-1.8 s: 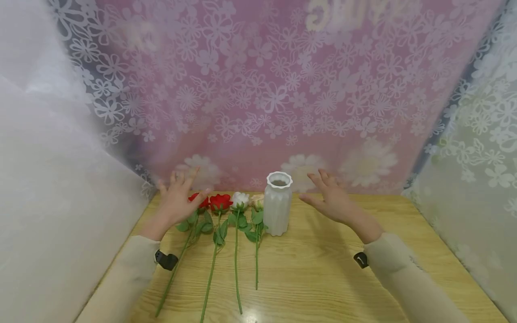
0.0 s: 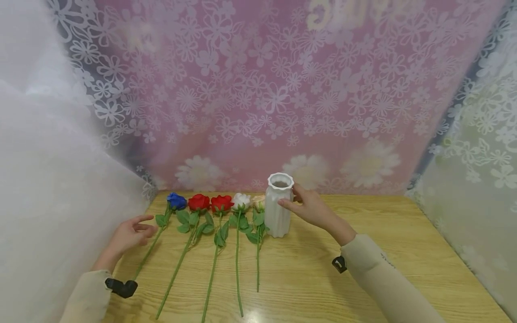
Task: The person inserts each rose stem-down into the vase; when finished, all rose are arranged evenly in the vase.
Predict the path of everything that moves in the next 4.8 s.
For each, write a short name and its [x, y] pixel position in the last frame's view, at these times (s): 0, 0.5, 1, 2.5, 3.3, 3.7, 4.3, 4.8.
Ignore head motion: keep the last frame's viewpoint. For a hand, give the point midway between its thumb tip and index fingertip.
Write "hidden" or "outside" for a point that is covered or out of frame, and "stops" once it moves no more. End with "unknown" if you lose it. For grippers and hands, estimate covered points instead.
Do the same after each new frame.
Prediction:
blue rose: [166, 221] [166, 221] [161, 223] [161, 200] [175, 163] [182, 154] [198, 146] [209, 144]
left hand: [162, 222] [160, 233] [162, 239] [173, 215] [197, 179] [209, 166] [227, 156] [241, 154]

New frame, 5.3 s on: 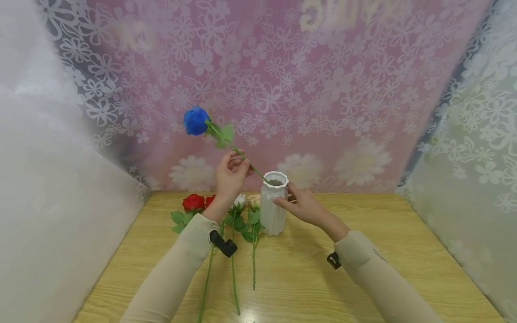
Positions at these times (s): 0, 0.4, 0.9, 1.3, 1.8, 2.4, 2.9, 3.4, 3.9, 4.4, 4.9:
blue rose: [227, 144] [243, 143] [258, 145] [264, 149] [268, 156] [272, 164] [274, 169] stops
left hand: [253, 157] [264, 160] [271, 160] [275, 165] [278, 172] [277, 173] [268, 171] [241, 173] [214, 185] [199, 200] [188, 220]

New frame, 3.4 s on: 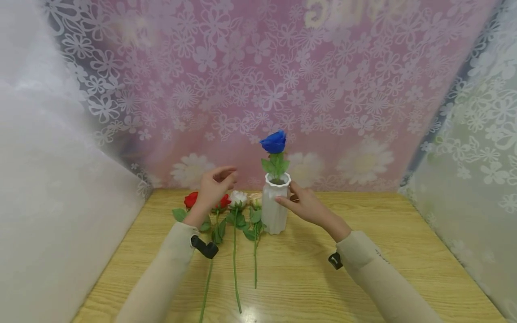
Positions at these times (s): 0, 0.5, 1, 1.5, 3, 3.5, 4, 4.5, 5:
red rose: [188, 209] [188, 209] [188, 209] [188, 209] [185, 220] [181, 205] [184, 191] [185, 172] [195, 162]
left hand: [243, 172] [216, 183] [201, 198] [190, 218] [188, 223] [188, 210] [194, 195] [197, 173] [205, 162]

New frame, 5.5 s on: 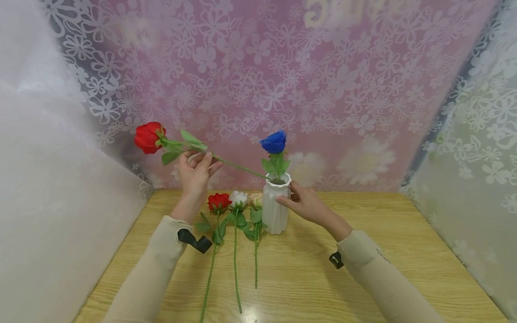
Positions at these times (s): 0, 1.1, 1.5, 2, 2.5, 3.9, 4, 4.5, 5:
red rose: [196, 150] [240, 146] [245, 148] [253, 151] [255, 149] [268, 161] stops
left hand: [212, 150] [257, 155] [261, 156] [265, 160] [267, 160] [277, 170] [277, 172] [274, 174] [254, 183]

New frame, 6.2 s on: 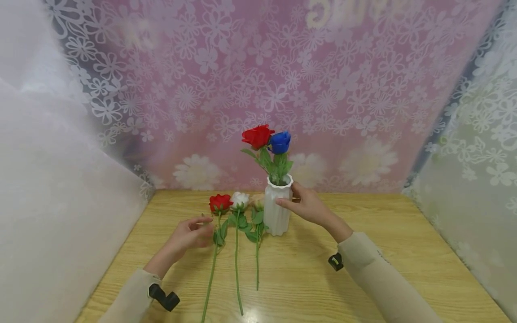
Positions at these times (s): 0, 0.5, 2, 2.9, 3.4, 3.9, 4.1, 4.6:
red rose: [217, 239] [217, 239] [212, 219] [195, 179] [190, 171] [192, 159] [196, 153] [211, 147]
left hand: [218, 223] [218, 238] [215, 217] [209, 181] [208, 169] [211, 156] [217, 153] [231, 149]

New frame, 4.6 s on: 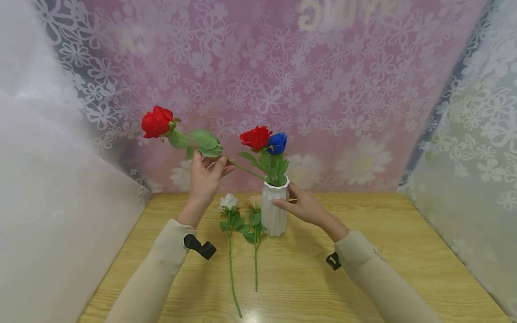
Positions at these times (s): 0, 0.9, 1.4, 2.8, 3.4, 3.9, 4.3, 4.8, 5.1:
red rose: [207, 149] [241, 153] [251, 154] [258, 164] stops
left hand: [227, 151] [258, 159] [265, 164] [270, 170] [273, 172] [265, 182] [253, 193] [237, 212] [232, 221]

